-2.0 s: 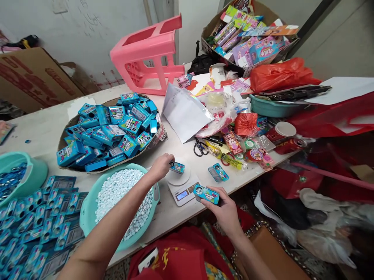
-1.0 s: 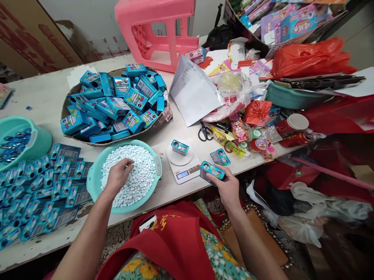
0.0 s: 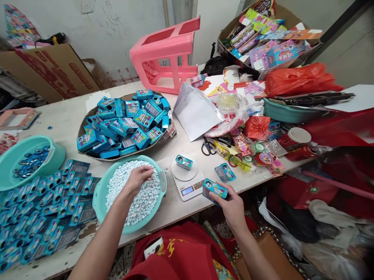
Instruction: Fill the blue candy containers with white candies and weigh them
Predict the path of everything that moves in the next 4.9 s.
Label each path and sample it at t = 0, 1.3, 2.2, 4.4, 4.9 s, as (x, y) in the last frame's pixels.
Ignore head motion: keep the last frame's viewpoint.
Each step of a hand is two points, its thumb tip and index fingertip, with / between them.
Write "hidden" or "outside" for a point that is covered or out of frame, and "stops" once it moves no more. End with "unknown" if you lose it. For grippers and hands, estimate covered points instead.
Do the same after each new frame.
blue candy container: (184, 163) (184, 163) (182, 162) (94, 175) (94, 175)
blue candy container: (215, 190) (220, 195) (212, 182) hidden hidden
left hand: (155, 171)/(153, 170) (177, 164)/(176, 162) (178, 163)/(178, 164) (136, 184)/(137, 184) (108, 183)/(112, 190)

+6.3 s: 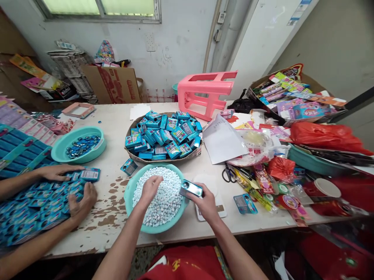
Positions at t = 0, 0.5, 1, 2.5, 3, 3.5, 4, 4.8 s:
blue candy container: (192, 190) (214, 185) (211, 183) stops
blue candy container: hidden hidden hidden (183, 191) (161, 183) (162, 181) (161, 181) (164, 183)
right hand: (188, 192)/(192, 184) (214, 183)/(223, 177) unknown

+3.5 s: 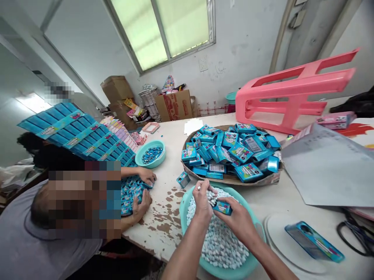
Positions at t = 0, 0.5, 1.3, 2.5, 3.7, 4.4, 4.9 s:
blue candy container: (222, 207) (222, 206) (227, 212) (231, 220) (229, 215) (232, 215) (237, 232)
left hand: (206, 179)/(208, 187) (209, 178)/(210, 185) (214, 184)/(218, 186) (212, 193)/(211, 196) (216, 185)/(218, 193) (216, 183)/(219, 192) (212, 188)/(212, 196)
right hand: (215, 210)/(214, 200) (216, 209)/(217, 198) (219, 214)/(222, 203) (228, 224)/(228, 213) (225, 220)/(225, 207) (224, 218)/(226, 205) (231, 244)/(234, 223)

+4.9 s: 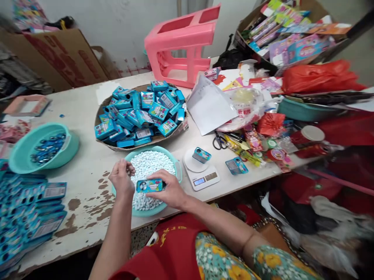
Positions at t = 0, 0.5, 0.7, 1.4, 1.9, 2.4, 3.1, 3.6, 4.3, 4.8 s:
blue candy container: (202, 155) (202, 155) (202, 155) (202, 155) (202, 155) (202, 155) (202, 155) (202, 155) (92, 168) (101, 172)
blue candy container: (150, 186) (186, 200) (193, 200) (201, 192) hidden hidden (215, 187) (225, 190) (200, 155) (199, 156)
left hand: (127, 160)/(131, 166) (155, 170)/(156, 167) (170, 159)/(169, 156) (155, 169)/(155, 169) (146, 168)/(146, 170) (170, 166)/(171, 165) (200, 148)/(204, 148) (183, 158)/(184, 150) (102, 166)/(88, 167) (120, 162)/(113, 158)
right hand: (145, 198)/(147, 181) (185, 208)/(184, 194) (194, 207)/(192, 195) (200, 195)/(199, 186) unknown

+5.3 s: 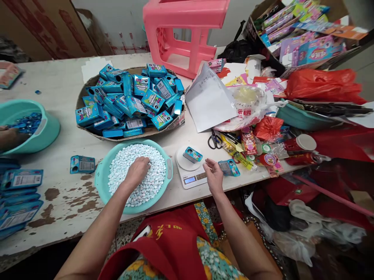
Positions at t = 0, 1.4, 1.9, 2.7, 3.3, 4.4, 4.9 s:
blue candy container: (192, 155) (159, 167) (193, 157) (195, 157) (194, 165) (163, 161) (63, 188)
left hand: (149, 165)/(149, 164) (122, 149)/(127, 157) (140, 159)/(138, 155) (172, 150)/(171, 145) (194, 169)/(194, 158) (129, 166)/(129, 155) (57, 195)/(35, 195)
right hand: (204, 164)/(207, 159) (159, 173)/(161, 162) (192, 161)/(197, 152) (233, 175)/(239, 172) (200, 174)/(209, 161) (152, 168)/(157, 160) (214, 162)/(228, 150)

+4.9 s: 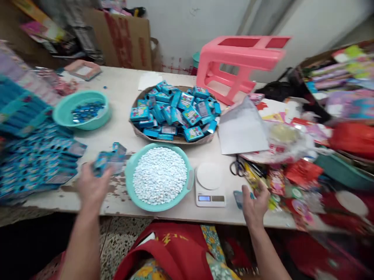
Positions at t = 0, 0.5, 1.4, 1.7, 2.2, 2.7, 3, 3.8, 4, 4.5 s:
blue candy container: (241, 199) (250, 197) (217, 173) (217, 173) (198, 172) (178, 171) (187, 169) (219, 170) stops
blue candy container: hidden hidden hidden hidden hidden hidden hidden (179, 118) (204, 159) (183, 200)
handful of white candies: hidden hidden (156, 164) (156, 160) (166, 163) (167, 161) hidden hidden hidden hidden
left hand: (111, 167)/(97, 162) (122, 160)/(113, 153) (156, 154)/(159, 156) (154, 150)/(157, 155) (165, 147)/(166, 158) (165, 145)/(167, 157) (166, 150)/(165, 157) (180, 120)/(174, 113) (199, 162)/(200, 146) (174, 163)/(170, 160)
right hand: (242, 185)/(257, 178) (250, 200)/(256, 199) (240, 186)/(242, 183) (235, 180)/(234, 176) (196, 176)/(200, 168) (176, 175)/(179, 166) (185, 174)/(188, 165) (229, 174)/(237, 166) (209, 176)/(220, 156) (180, 206)/(183, 197)

